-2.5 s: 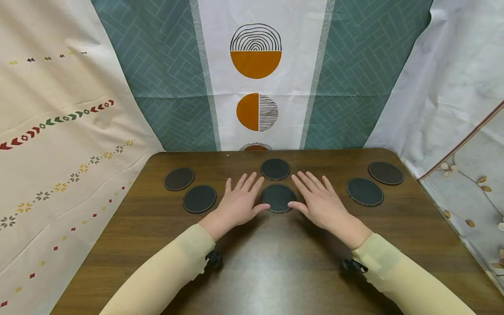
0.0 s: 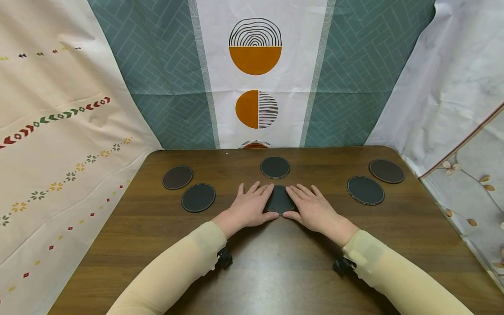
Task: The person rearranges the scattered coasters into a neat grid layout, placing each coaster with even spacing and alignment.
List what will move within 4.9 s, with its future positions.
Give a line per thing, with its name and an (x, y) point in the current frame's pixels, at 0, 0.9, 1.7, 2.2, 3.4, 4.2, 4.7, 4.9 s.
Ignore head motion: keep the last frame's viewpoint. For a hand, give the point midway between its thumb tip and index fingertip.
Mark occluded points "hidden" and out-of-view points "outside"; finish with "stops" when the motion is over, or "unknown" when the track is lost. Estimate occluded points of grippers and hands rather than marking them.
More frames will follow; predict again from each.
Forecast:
round black coaster: (280, 200) (280, 210) stops
right hand: (284, 202) (285, 212) (285, 209) (289, 194) (287, 172) (286, 168) stops

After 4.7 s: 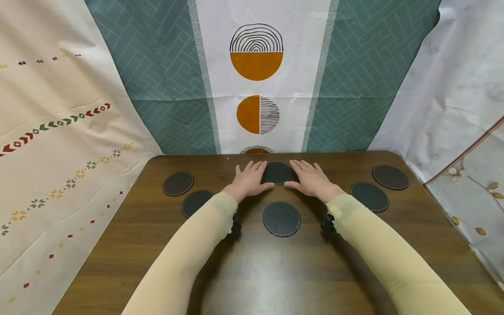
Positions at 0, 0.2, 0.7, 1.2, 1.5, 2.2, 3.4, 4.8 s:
round black coaster: (277, 173) (277, 173) (277, 173) (278, 174) (278, 173) (278, 177) (278, 188) (279, 190)
left hand: (268, 173) (269, 173) (270, 173) (270, 172) (269, 172) (270, 176) (269, 186) (267, 187)

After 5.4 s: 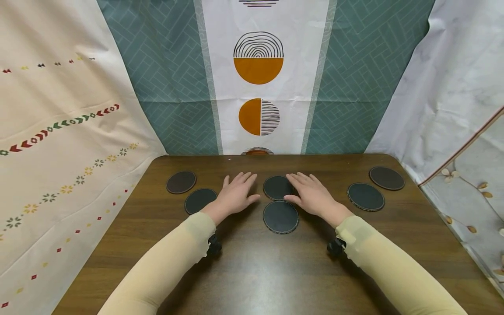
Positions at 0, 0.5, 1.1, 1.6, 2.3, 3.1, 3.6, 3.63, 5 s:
left hand: (256, 186) (238, 190) (218, 196) (207, 199) (200, 202) (193, 204) (193, 204) (194, 204) (197, 203)
right hand: (284, 187) (273, 191) (256, 202) (251, 207) (236, 212) (216, 205) (212, 203) stops

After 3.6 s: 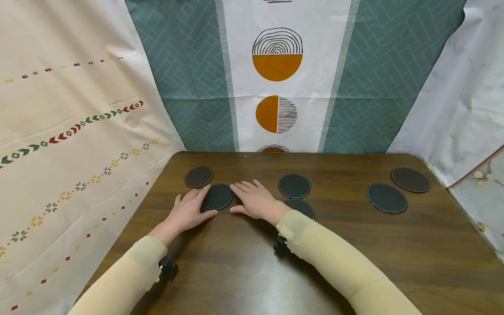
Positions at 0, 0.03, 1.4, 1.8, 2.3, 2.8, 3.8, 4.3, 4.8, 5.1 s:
round black coaster: (217, 197) (217, 197) (220, 198) (222, 198) (224, 198) (230, 199) (252, 207) (255, 210) stops
left hand: (210, 199) (210, 199) (214, 198) (216, 198) (218, 198) (225, 198) (247, 207) stops
right hand: (228, 198) (228, 198) (227, 200) (228, 198) (228, 197) (235, 198) (257, 208) (263, 209) stops

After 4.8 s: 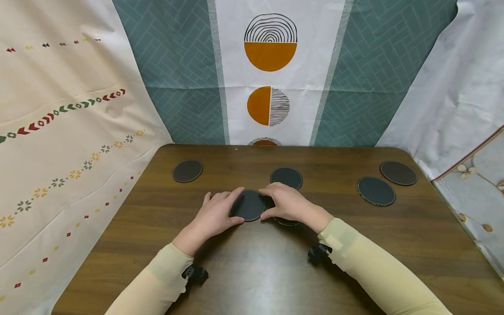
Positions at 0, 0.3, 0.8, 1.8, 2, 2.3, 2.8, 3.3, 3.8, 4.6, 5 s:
right hand: (257, 205) (259, 206) (261, 207) (262, 208) (262, 208) (262, 208) (262, 208) (262, 193) (245, 187) unknown

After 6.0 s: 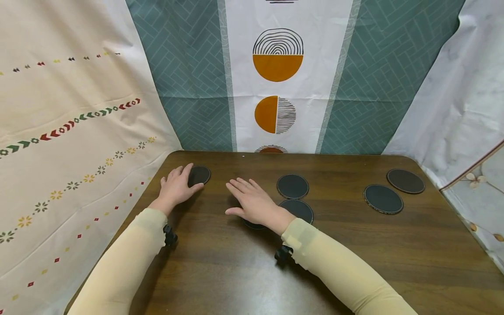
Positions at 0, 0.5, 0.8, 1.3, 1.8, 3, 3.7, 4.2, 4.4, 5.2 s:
round dark brown coaster: (197, 177) (197, 177) (197, 177) (197, 176) (198, 177) (215, 176) (230, 179) (241, 179) (245, 179) (254, 181)
left hand: (195, 174) (194, 174) (195, 174) (194, 174) (196, 174) (212, 173) (226, 177) (238, 177) (241, 178) (250, 180)

